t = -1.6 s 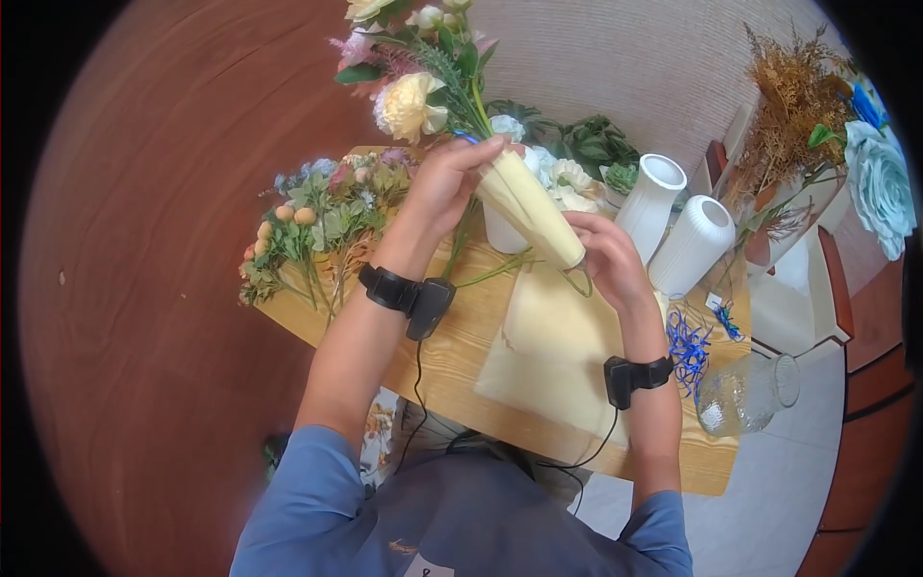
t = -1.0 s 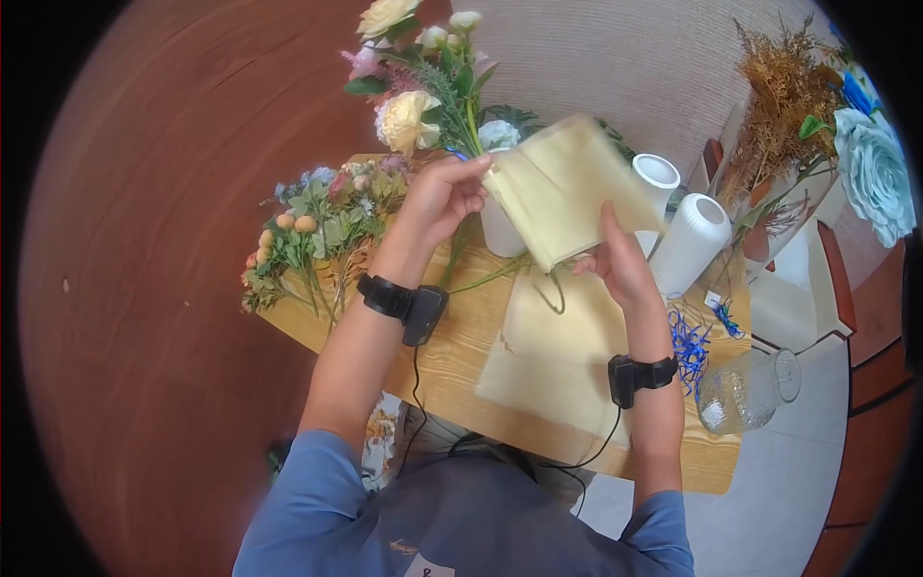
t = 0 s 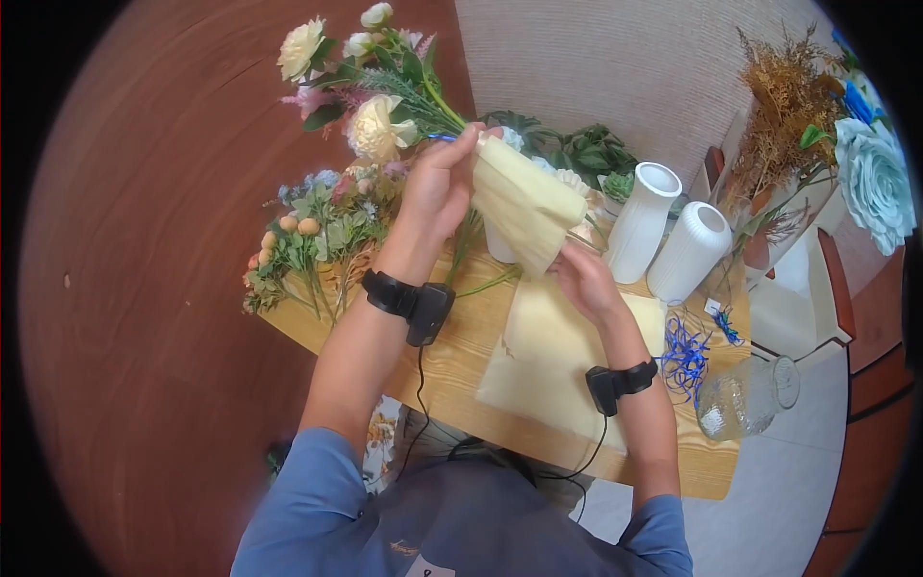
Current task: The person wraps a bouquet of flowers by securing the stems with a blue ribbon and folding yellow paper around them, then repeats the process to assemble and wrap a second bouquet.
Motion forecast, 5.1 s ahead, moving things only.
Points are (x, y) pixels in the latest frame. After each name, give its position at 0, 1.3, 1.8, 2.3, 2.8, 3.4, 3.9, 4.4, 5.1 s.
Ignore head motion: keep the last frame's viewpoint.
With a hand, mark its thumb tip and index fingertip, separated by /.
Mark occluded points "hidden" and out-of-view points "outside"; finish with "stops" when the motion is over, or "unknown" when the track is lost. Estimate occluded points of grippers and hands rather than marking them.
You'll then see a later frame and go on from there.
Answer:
yellow wrapping paper sheet: (526, 205) (514, 247) (499, 213) (488, 185) (462, 159) (482, 192) (575, 280) (583, 328) (531, 327)
blue ribbon tie: (443, 138) (442, 224) (409, 192) (347, 177) (356, 183) (368, 191) (388, 196) (399, 191) (457, 200)
mixed bouquet with coral hydrangea and orange leaves: (392, 87) (417, 139) (363, 131) (320, 136) (317, 137) (351, 127) (375, 138) (395, 136) (433, 119)
white bud flower stem: (371, 35) (426, 80) (365, 91) (310, 98) (300, 108) hidden hidden hidden (463, 63)
pale yellow rose stem: (358, 104) (379, 131) (334, 133) (291, 143) (284, 164) (316, 149) (330, 146) (351, 149) (429, 113)
pink lavender sprig: (368, 84) (394, 127) hidden hidden hidden hidden hidden hidden hidden
lilac peony stem: (310, 101) hidden (304, 120) (264, 142) hidden hidden hidden hidden (366, 86)
left hand: (468, 127)/(485, 125) (436, 214)/(457, 212) (400, 183)/(413, 181) (359, 164)/(368, 162) (386, 179)/(380, 169) (404, 182)/(398, 192) (428, 190)/(437, 186) (425, 189)/(442, 184) (481, 205)/(505, 206)
right hand: (559, 246)/(541, 235) (595, 216)/(594, 213) (609, 210)/(609, 217) (596, 189)/(593, 196) (563, 166)/(562, 171) (597, 189)/(593, 193) (665, 295)/(658, 297) (658, 331)/(673, 323) (484, 243)/(482, 263)

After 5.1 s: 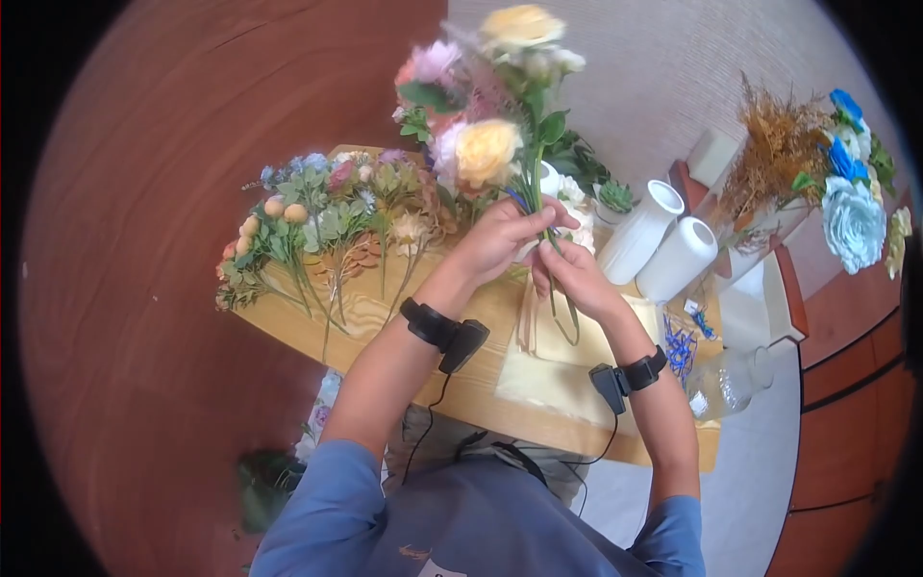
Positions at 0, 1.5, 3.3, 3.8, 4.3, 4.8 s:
blue ribbon tie: (518, 199) (552, 209) (549, 215) (552, 208) (554, 200) (551, 209)
mixed bouquet with coral hydrangea and orange leaves: (502, 115) (533, 121) (524, 131) (513, 127) (545, 116) (531, 125)
white bud flower stem: (545, 69) (542, 74) (520, 81) (508, 78) (554, 68) (527, 76)
pale yellow rose stem: (499, 108) (492, 110) (473, 128) (462, 132) (502, 104) (483, 118)
lilac peony stem: (436, 65) (571, 99) (559, 97) (544, 90) (589, 89) (570, 88)
left hand: (546, 207)/(562, 210) (531, 196)/(530, 204) (540, 220)/(536, 214) (558, 213)/(553, 212) (537, 198)/(541, 198) (540, 211)/(540, 202)
right hand: (540, 244)/(530, 263) (553, 222)/(550, 245) (549, 231)/(548, 256) (543, 233)/(545, 244) (560, 222)/(556, 247) (554, 231)/(552, 257)

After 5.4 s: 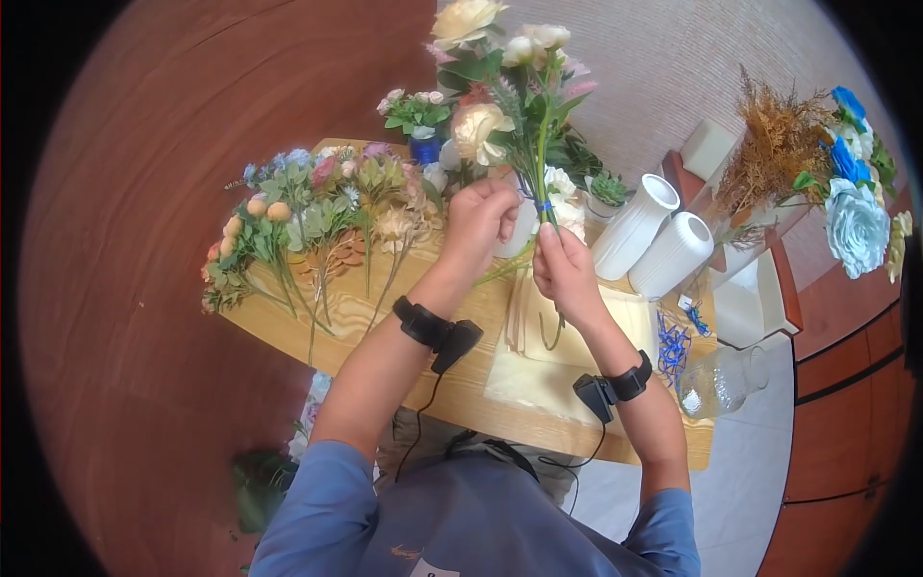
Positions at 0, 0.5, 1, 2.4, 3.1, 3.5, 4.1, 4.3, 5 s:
blue ribbon tie: (542, 206) (555, 206) (546, 212) (424, 133) (623, 312) (674, 329) hidden hidden hidden
mixed bouquet with coral hydrangea and orange leaves: (528, 108) (545, 110) (526, 120) (538, 132) (681, 200) (717, 215) (535, 62) (498, 66) (462, 78)
white bud flower stem: (537, 52) (566, 57) (524, 69) (533, 79) hidden hidden (540, 14) (459, 48) (401, 87)
pale yellow rose stem: (476, 94) (498, 91) (472, 115) (483, 125) (584, 146) (656, 172) (464, 59) (410, 72) (364, 101)
pink lavender sprig: (522, 110) (531, 102) (507, 117) hidden hidden hidden hidden (517, 41) (453, 70)
lilac peony stem: (574, 78) (597, 84) (571, 82) (572, 94) hidden hidden (592, 8) (539, 7) (498, 26)
left hand: (517, 197)/(516, 200) (523, 213)/(525, 218) (535, 221)/(534, 223) (409, 123)/(420, 129) (633, 285)/(626, 285) (679, 307)/(682, 303) (575, 177)/(584, 185) (523, 171)/(531, 195) (476, 179)/(489, 192)
right hand: (546, 225)/(541, 253) (557, 224)/(550, 250) (547, 232)/(542, 254) (558, 231)/(556, 257) (683, 218)/(679, 245) (726, 263)/(722, 291) (569, 196)/(558, 209) (534, 194)/(522, 205) (502, 200)/(493, 195)

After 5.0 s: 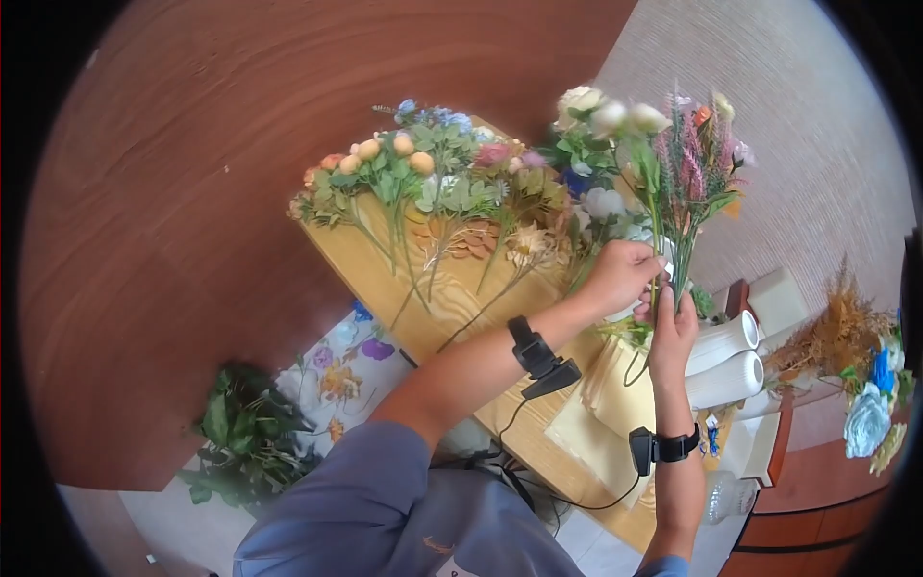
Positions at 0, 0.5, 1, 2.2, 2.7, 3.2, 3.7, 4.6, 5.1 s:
mixed bouquet with coral hydrangea and orange leaves: (689, 173) (726, 195) (746, 219) (737, 207) (747, 217) (727, 202) (713, 207) (727, 214) (740, 238)
white bud flower stem: (635, 141) (587, 160) (606, 135) (541, 204) stops
pale yellow rose stem: (598, 130) (679, 146) (713, 164) (666, 156) (408, 95) (376, 149) (386, 162) (376, 161) (376, 161)
pink lavender sprig: (687, 162) (740, 187) (763, 208) (737, 200) (746, 203) (725, 189) (716, 194) (671, 177) (612, 205)
lilac peony stem: (738, 156) (773, 192) (795, 217) (786, 222) (791, 228) (770, 213) (761, 208) (707, 176) (667, 176)
small cream flower stem: (720, 110) (766, 152) (795, 173) (784, 172) (792, 179) (767, 163) (753, 162) (705, 127) (714, 142)
left hand: (660, 261)/(661, 276) (653, 256)/(655, 266) (587, 243)/(582, 256) (668, 286)/(661, 298) (462, 191)/(456, 212) (412, 213)/(399, 226) (416, 217)/(398, 236) (664, 296)/(657, 299) (631, 285)/(633, 293)
right hand: (668, 288)/(658, 278) (682, 290)/(670, 288) (704, 307)/(690, 305) (689, 311)/(675, 305) (696, 311)/(683, 307) (682, 314)/(666, 309) (679, 315)/(660, 311) (667, 307)/(659, 311) (669, 309)/(663, 299)

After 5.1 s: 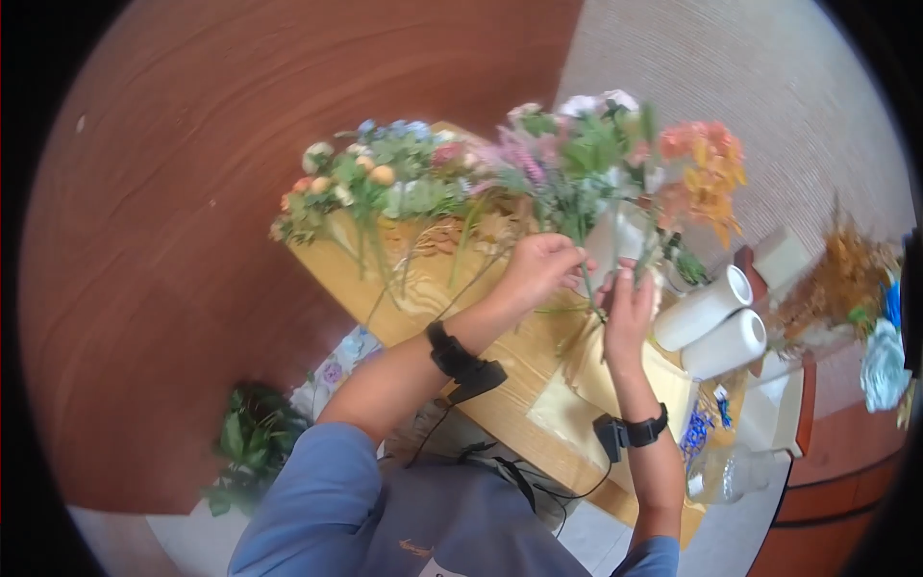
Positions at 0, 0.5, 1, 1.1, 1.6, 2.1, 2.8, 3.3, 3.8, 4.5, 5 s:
mixed bouquet with coral hydrangea and orange leaves: (692, 180) (698, 176) (694, 162) (682, 149) (636, 140) (635, 140) (633, 143) (643, 139) (639, 140) (629, 135) (523, 151)
pink lavender sprig: (531, 170) (403, 138) (393, 176) stops
lilac peony stem: (597, 133) (639, 132) (618, 107) (595, 105) (560, 127) (526, 113) (450, 86) (468, 151) (515, 163) (451, 135) (455, 133)
small cream flower stem: (634, 85) (648, 98) (661, 111) (644, 106) (624, 109) (604, 113) (598, 106) (616, 102) (616, 109) (597, 109) (590, 118)
left hand: (578, 250)/(584, 258) (420, 219)/(422, 228) (473, 223)/(462, 232) (539, 244)/(538, 242) (581, 261)/(593, 261) (549, 250)/(559, 244) (456, 205)/(461, 202) (481, 221)/(475, 224) (496, 234)/(489, 234) (431, 182)/(418, 188) (553, 253)/(561, 260)
right hand: (626, 270)/(620, 261) (635, 277)/(633, 262) (615, 271)/(614, 254) (602, 269)/(601, 251) (587, 276)/(582, 256) (610, 272)/(600, 258) (621, 261)/(608, 246) (632, 268)/(618, 253) (625, 270)/(614, 254) (623, 270)/(610, 254) (566, 269)/(544, 267)

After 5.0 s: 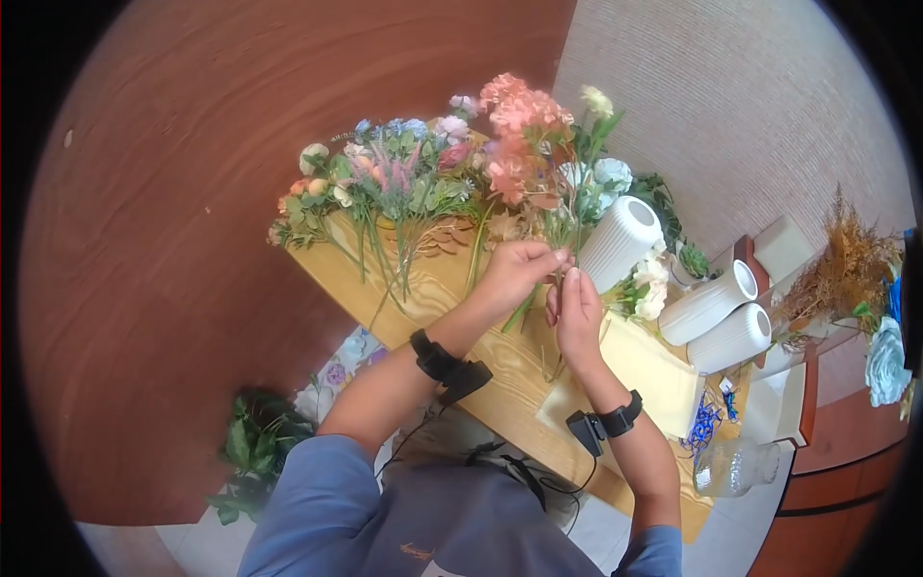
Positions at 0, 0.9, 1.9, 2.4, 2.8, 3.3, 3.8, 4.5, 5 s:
yellow wrapping paper sheet: (646, 375) (646, 375) (646, 375) (646, 375) (646, 375) (641, 381) (652, 379) (671, 363) (648, 384)
mixed bouquet with coral hydrangea and orange leaves: (526, 147) (515, 157) (503, 180) (511, 175) stops
small cream flower stem: (594, 113) (573, 148) (563, 211) stops
left hand: (561, 254)/(569, 260) (508, 240)/(502, 254) (483, 250)/(471, 247) (511, 244)/(497, 242) (608, 349)/(581, 335) (595, 348)/(578, 336) (605, 348)/(604, 341) (621, 321)/(623, 313) (604, 343)/(595, 348)
right hand: (575, 270)/(552, 267) (551, 264)/(532, 273) (498, 291)/(519, 260) (549, 300)/(557, 284) (680, 371)/(691, 366) (683, 400)/(697, 391) (694, 408)/(694, 399) (707, 401)/(707, 390) (693, 403)/(691, 394)

